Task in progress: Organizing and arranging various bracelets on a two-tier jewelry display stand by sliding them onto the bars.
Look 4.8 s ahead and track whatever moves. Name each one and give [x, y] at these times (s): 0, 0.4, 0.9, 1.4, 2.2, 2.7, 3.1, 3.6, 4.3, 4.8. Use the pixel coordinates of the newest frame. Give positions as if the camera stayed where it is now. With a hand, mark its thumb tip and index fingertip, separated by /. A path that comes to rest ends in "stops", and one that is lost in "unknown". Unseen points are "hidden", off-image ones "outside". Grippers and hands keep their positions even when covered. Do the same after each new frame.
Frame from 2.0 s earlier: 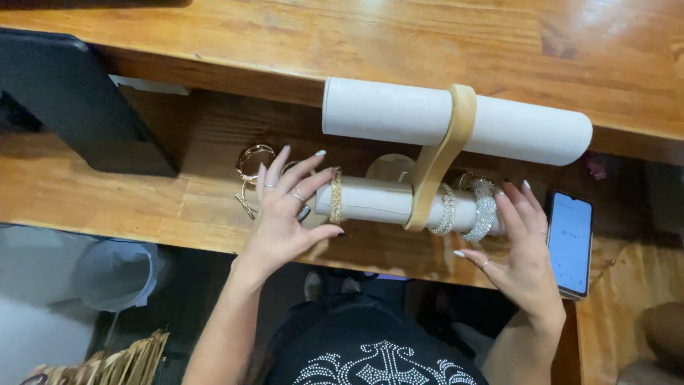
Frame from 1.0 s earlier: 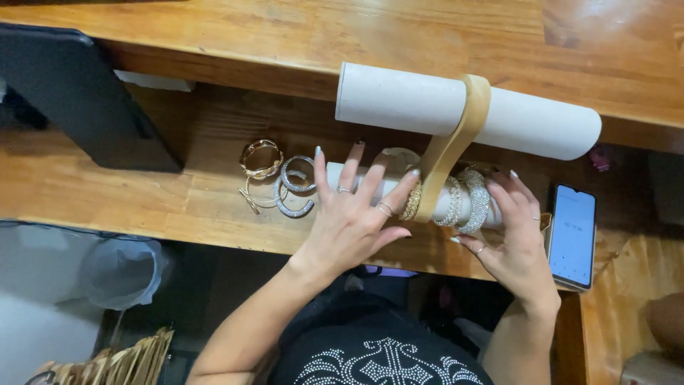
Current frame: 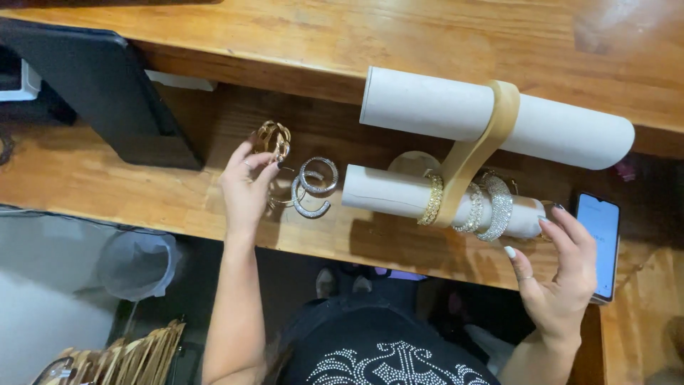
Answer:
gold chain-link bracelet: [274, 142] [336, 179] [338, 182] [339, 180] [283, 195] [368, 258] [371, 251] [385, 194] [384, 192] [412, 196]
left hand: [277, 165]/[274, 156] [328, 196]/[330, 183] [353, 208]/[341, 195] [352, 207]/[337, 185] [276, 215]/[274, 199] [378, 268]/[365, 261] [384, 251]/[375, 240] [406, 199]/[381, 202] [387, 237]/[385, 163] [405, 229]/[410, 168]
right hand: [514, 248]/[544, 222] [497, 246]/[540, 209] [487, 243]/[528, 209] [485, 241]/[526, 209] [562, 283]/[578, 268] [395, 269]/[394, 244] [378, 251]/[368, 247] [372, 211]/[370, 210] [459, 290]/[449, 273] [484, 238]/[511, 188]

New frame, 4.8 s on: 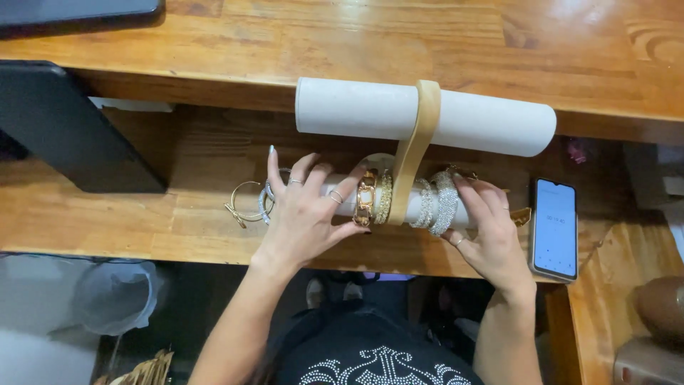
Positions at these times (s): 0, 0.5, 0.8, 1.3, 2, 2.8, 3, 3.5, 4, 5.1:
thin gold bow bangle: [246, 203] [246, 203] [246, 203] [246, 203] [237, 182] [309, 205] [317, 219] [298, 224] [285, 229] [291, 199]
wide hammered gold cuff: [519, 217] [519, 217] [519, 217] [519, 217] [519, 217] hidden hidden hidden hidden [546, 212]
left hand: [364, 231]/[359, 171] [369, 229]/[361, 183] [369, 236]/[364, 179] [223, 222]/[229, 205] [224, 202]/[226, 192] [324, 232]/[297, 202] [334, 228]/[313, 196] [311, 240]/[315, 185] [275, 250]/[272, 244] [284, 217]/[284, 212]
right hand: [442, 231]/[459, 181] [435, 235]/[455, 185] [435, 235]/[457, 186] [492, 236]/[532, 200] [475, 241]/[494, 218] [462, 241]/[479, 216] [460, 242]/[476, 217] [463, 243]/[478, 218] [463, 246]/[479, 219] [565, 228]/[566, 213]

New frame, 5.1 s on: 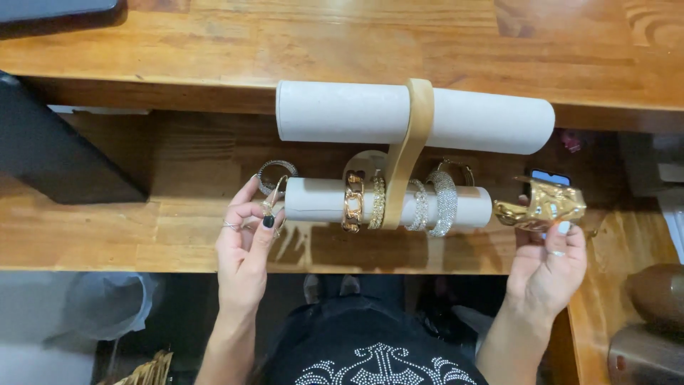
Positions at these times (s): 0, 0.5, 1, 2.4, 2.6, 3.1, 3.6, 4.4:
thin gold bow bangle: [277, 203] [293, 196] [318, 204] [328, 207] stops
wide hammered gold cuff: [542, 206] [485, 210] [475, 209] stops
braided gold knot bracelet: [456, 173] [456, 173] [456, 173] hidden [488, 170] [571, 162] [531, 122] [473, 119]
silver rhinestone open cuff: [222, 224] [222, 224] [222, 224] [222, 224] [245, 205] [269, 198] [260, 206] [260, 206]
left hand: [270, 224]/[270, 217] [286, 219]/[286, 209] [310, 219]/[301, 182] [282, 225]/[274, 206] [273, 219]/[271, 212] [255, 216]/[250, 189] [306, 129]/[280, 68] [293, 133]/[258, 69]
right hand: [561, 223]/[562, 206] [500, 223]/[511, 206] [490, 220]/[502, 184] [459, 202]/[463, 192] [495, 195]/[493, 185] [586, 169]/[573, 160] [554, 121]/[550, 104] [477, 167]/[507, 80]

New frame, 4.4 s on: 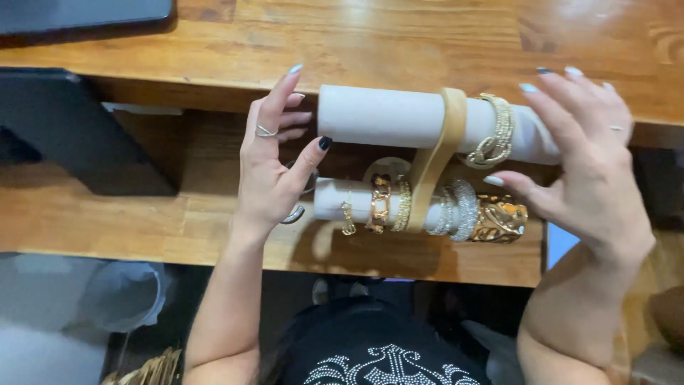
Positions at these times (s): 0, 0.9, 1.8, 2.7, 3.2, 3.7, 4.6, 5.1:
flat silver rhinestone band: [296, 178] [296, 178] [284, 133] [319, 108] [332, 113] [403, 127] [401, 121] [401, 121]
silver rhinestone open cuff: [294, 212] [294, 212] [294, 212] [294, 212] [294, 212] [294, 212] [271, 205] [240, 127]
left hand: [320, 140]/[292, 80] [297, 221]/[273, 178] [260, 120]/[262, 118] [311, 123]/[317, 102] [351, 143]/[331, 82] [404, 165]/[425, 95] [257, 195]/[244, 187] [225, 119]/[226, 98]
right hand: [495, 178]/[527, 97] [444, 243]/[451, 220] [477, 220]/[499, 198] [428, 161]/[444, 108] [425, 162]/[444, 108] [426, 164]/[444, 107] [489, 187]/[513, 157] [493, 177]/[528, 144]

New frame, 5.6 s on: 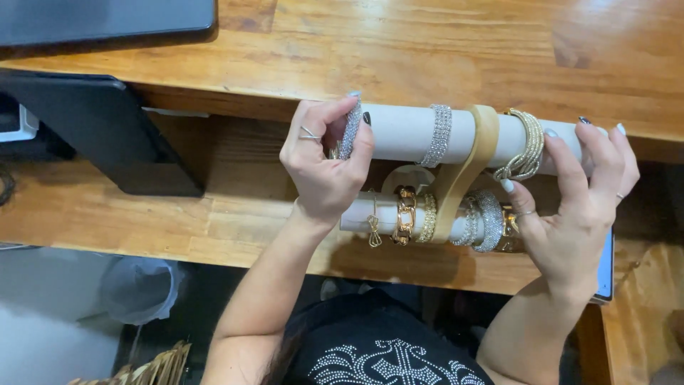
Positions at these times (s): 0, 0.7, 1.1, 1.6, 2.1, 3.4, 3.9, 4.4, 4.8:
braided gold knot bracelet: [524, 145] [524, 145] [524, 145] [524, 145] [524, 145] [524, 145] [524, 145] [524, 145] [578, 158]
silver rhinestone open cuff: [349, 127] [362, 135] [344, 130] [359, 131] [356, 133] [367, 120] [360, 125] stops
left hand: [360, 121]/[352, 100] [371, 159]/[377, 99] [358, 162]/[342, 105] [378, 153]/[354, 99] [367, 158]/[345, 124] [367, 159]/[345, 131] [374, 177]/[316, 112] [448, 203]/[443, 131] [438, 191]/[450, 114]
right hand: [514, 181]/[548, 141] [507, 179]/[543, 139] [510, 179]/[548, 138] [508, 176]/[547, 140] [507, 179]/[547, 140] [509, 183]/[548, 149] [541, 203]/[649, 141] [494, 194]/[553, 131] [530, 178]/[578, 134]

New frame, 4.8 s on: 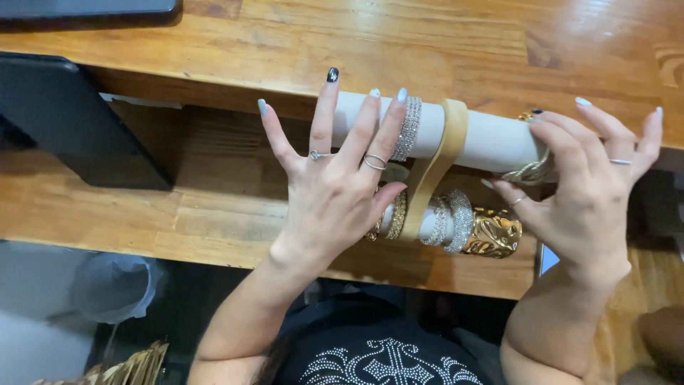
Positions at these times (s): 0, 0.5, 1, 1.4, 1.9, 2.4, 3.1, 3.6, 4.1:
thin gold bow bangle: [338, 224] [338, 224] [338, 224] [338, 224] [328, 223] [272, 207] [292, 194] stops
wide hammered gold cuff: [493, 232] [493, 232] [493, 232] [493, 232] [493, 232] [493, 232] [464, 234] [484, 224] [498, 254]
braided gold knot bracelet: [534, 155] [534, 193] [477, 195] stops
left hand: [399, 186]/[404, 104] [408, 185]/[387, 108] [390, 183]/[364, 132] [356, 242]/[349, 217] [347, 231]/[336, 206] [282, 216]/[270, 187] [296, 221]/[259, 184] [346, 220]/[357, 187] [346, 225]/[359, 187]
right hand: [490, 174]/[536, 131] [516, 188]/[561, 174] [524, 215]/[526, 202] [456, 265]/[495, 224] [443, 250]/[464, 212] [443, 251]/[465, 212] [443, 251]/[468, 210] [461, 247]/[490, 197] [474, 256]/[522, 242]

